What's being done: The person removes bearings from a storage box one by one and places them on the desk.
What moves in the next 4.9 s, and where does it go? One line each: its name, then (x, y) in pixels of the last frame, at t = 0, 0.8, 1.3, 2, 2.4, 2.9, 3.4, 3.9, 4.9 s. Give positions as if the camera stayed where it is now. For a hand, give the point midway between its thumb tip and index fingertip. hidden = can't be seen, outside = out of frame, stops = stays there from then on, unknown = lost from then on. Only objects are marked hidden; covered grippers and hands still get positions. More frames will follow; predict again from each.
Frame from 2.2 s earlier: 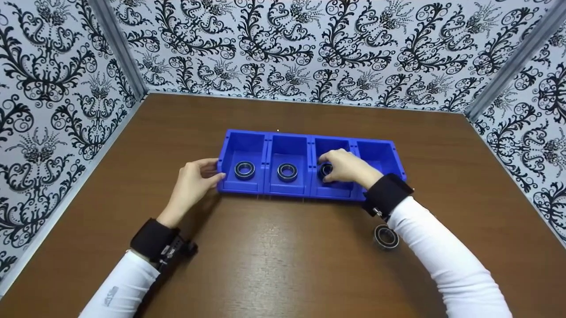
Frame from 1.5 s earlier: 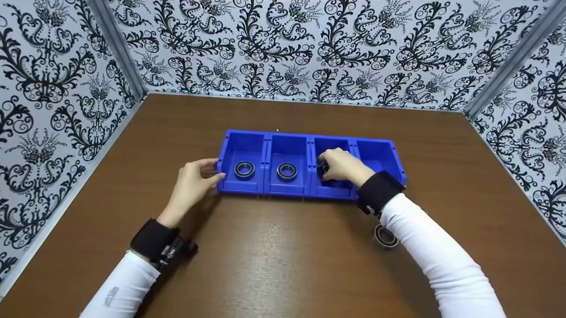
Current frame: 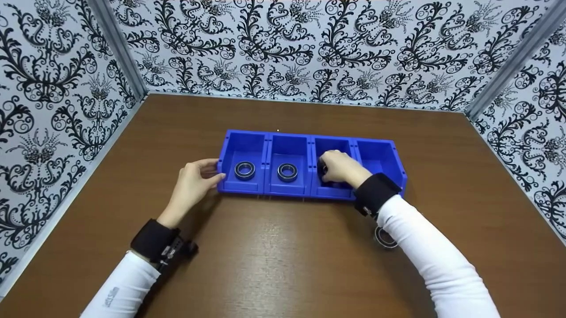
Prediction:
black and silver ball bearing: (328, 171) (327, 171) (328, 169) (330, 164) (330, 161) (331, 158) stops
right hand: (328, 177) (328, 176) (325, 172) (326, 169) (326, 167) (326, 163) stops

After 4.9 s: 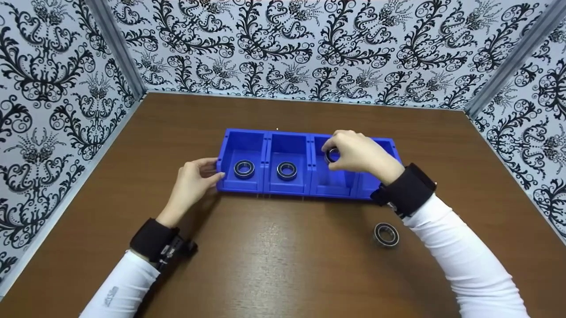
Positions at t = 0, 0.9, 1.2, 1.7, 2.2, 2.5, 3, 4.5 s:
black and silver ball bearing: (334, 155) (336, 164) (336, 169) (337, 175) (338, 181) (339, 185) (340, 192) (338, 215)
right hand: (329, 161) (331, 170) (330, 175) (332, 182) (333, 189) (333, 192) (334, 199) (333, 225)

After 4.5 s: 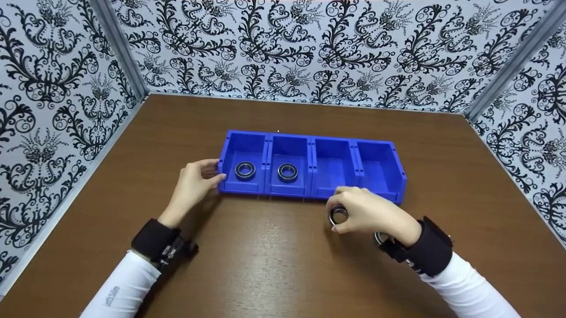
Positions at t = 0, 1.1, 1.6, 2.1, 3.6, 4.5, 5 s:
black and silver ball bearing: (339, 216) (337, 228) (335, 232) stops
right hand: (333, 227) (334, 237) stops

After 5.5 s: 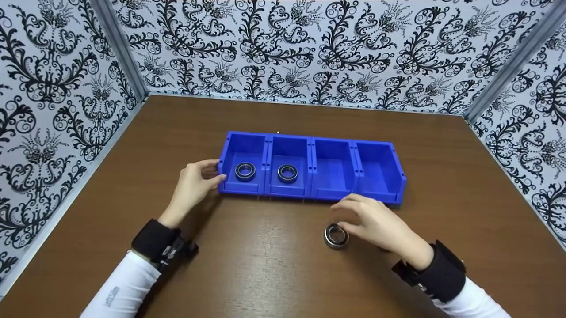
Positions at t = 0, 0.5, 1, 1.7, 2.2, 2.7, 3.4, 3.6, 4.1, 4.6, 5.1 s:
right hand: (337, 219) (353, 201) (376, 188) (397, 180) (401, 179) (398, 180) stops

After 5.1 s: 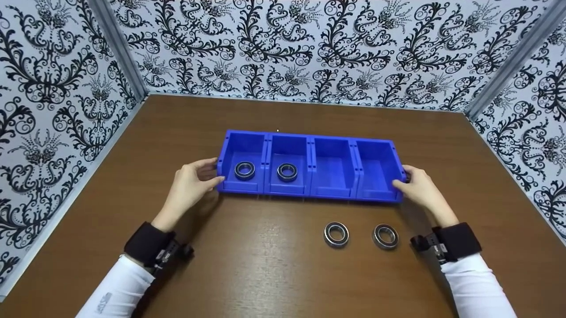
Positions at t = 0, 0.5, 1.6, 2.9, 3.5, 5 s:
left hand: (222, 171) (223, 173) (241, 169) (273, 164) (286, 163) (298, 168)

